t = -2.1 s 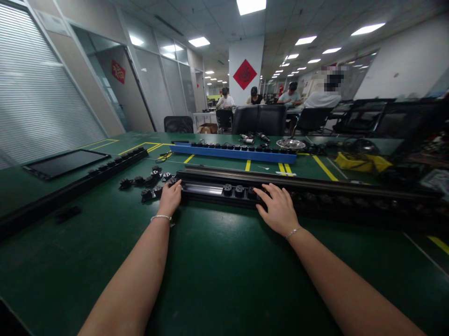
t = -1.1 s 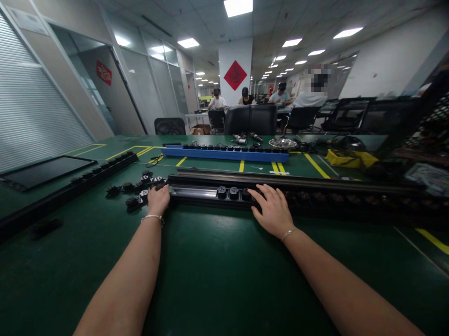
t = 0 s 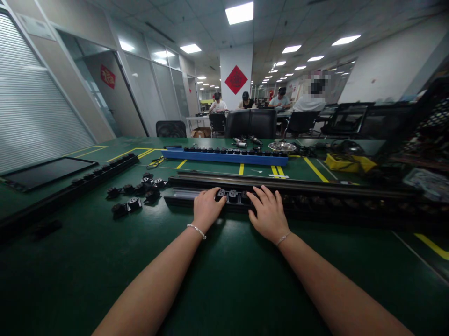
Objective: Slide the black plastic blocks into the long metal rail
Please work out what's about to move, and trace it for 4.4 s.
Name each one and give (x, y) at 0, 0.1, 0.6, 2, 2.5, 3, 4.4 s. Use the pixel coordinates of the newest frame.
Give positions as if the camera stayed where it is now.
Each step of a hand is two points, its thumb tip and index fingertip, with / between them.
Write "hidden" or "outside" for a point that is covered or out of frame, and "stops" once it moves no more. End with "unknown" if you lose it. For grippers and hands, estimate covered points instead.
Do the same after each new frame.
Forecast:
black plastic block: (221, 194) (221, 194) (213, 193) (199, 193) (190, 192) (177, 191) (150, 195)
left hand: (225, 197)/(219, 189) (224, 196)/(219, 189) (217, 196)/(213, 189) (203, 195)/(198, 189) (194, 194)/(189, 189) (183, 192)/(179, 189) (158, 197)/(151, 193)

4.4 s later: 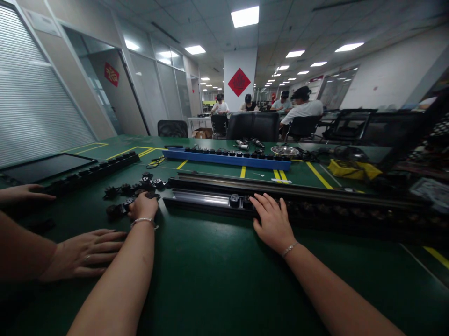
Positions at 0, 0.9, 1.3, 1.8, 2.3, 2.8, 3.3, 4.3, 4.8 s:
black plastic block: (235, 201) (235, 199) (233, 199) (227, 198) (222, 198) (217, 197) (212, 197) (197, 195) (187, 194)
left hand: (157, 199)/(150, 193) (242, 218)/(242, 200) (241, 217)/(242, 203) (237, 215)/(235, 199) (233, 210)/(230, 198) (228, 205)/(225, 198) (221, 207)/(221, 198) (204, 202)/(204, 196) (194, 199)/(195, 195)

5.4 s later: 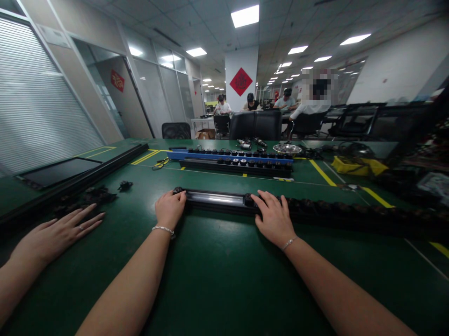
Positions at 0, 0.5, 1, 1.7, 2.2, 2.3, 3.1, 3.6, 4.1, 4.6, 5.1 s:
black plastic block: (178, 191) (175, 191) (161, 192) (147, 199) (135, 205) stops
black plastic block: (249, 200) (249, 200) (249, 200) (249, 200) (249, 200) (249, 200) (246, 198) (239, 199) (237, 198) (232, 198) (228, 197)
left hand: (185, 193)/(184, 195) (181, 192)/(182, 195) (169, 191)/(168, 195) (152, 196)/(142, 196) (214, 199)/(216, 192) (228, 211)/(232, 203) (231, 223)/(245, 206) (232, 223)/(245, 202) (235, 218)/(245, 199) (231, 217)/(239, 199) (230, 216)/(235, 197)
right hand: (260, 213)/(252, 197) (260, 213)/(252, 197) (260, 213)/(252, 197) (261, 214)/(254, 197) (258, 214)/(253, 205) (258, 215)/(252, 205) (256, 218)/(250, 205) (254, 219)/(243, 204) (254, 214)/(247, 204) stops

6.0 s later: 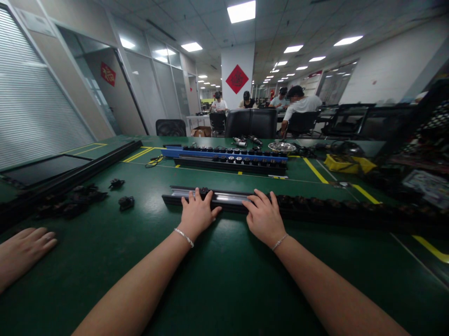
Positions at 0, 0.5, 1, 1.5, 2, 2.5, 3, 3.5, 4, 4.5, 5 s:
black plastic block: (204, 193) (198, 192) (189, 191) (185, 190) (183, 190) (177, 190) (168, 189) (159, 188) (150, 193) (141, 198) (131, 203)
left hand: (220, 207)/(210, 191) (212, 199)/(206, 190) (202, 194)/(197, 190) (195, 192)/(193, 191) (193, 192)/(191, 194) (185, 190)/(183, 194) (177, 188)/(175, 195) (165, 186)/(167, 189) unknown
right hand: (250, 211)/(242, 203) (251, 211)/(242, 203) (251, 211)/(242, 204) (250, 211)/(242, 203) (250, 211)/(242, 203) (251, 212)/(242, 203) (250, 212)/(242, 203) (250, 212)/(242, 203) (251, 212)/(242, 203) (252, 211)/(242, 203) (254, 209)/(247, 192)

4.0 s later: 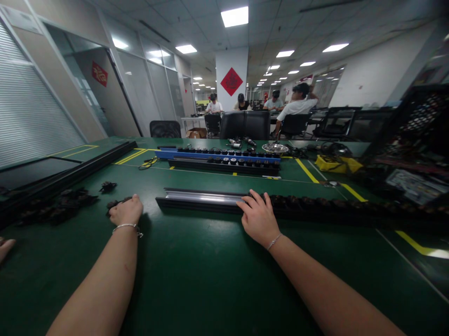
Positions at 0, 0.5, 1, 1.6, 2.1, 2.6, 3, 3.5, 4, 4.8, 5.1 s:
black plastic block: (143, 196) (134, 201) (123, 206) stops
black plastic block: hidden hidden hidden hidden hidden (246, 200) (243, 201) (240, 199) (238, 199) (233, 197) (232, 197)
right hand: (245, 212)/(236, 204) (246, 212)/(236, 204) (248, 210)/(241, 193) (249, 212)/(244, 195) (252, 210)/(249, 194) (249, 211)/(246, 195) (247, 212)/(243, 197) (247, 216)/(241, 197) (245, 215)/(238, 197) (248, 213)/(245, 201) (249, 212)/(245, 202)

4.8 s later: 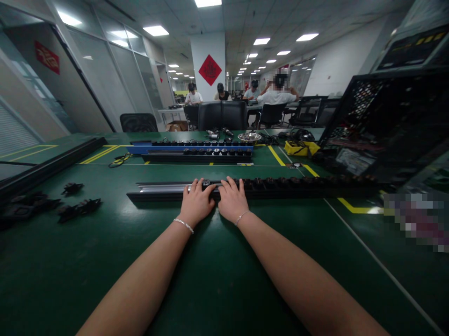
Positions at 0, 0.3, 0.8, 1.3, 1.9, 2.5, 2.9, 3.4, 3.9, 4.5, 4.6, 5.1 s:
black plastic block: (206, 185) (204, 184) (199, 184) (195, 184) (193, 184) (193, 184) (189, 184) (179, 185) (173, 184) (167, 185) (166, 185) (159, 185)
left hand: (212, 199)/(215, 186) (214, 195)/(213, 186) (210, 189)/(209, 186) (205, 189)/(204, 186) (202, 189)/(202, 186) (202, 193)/(202, 185) (198, 191)/(198, 185) (187, 189)/(188, 185) (181, 187)/(183, 186) (174, 186)/(177, 187) (173, 186)/(176, 187) (166, 186)/(169, 187)

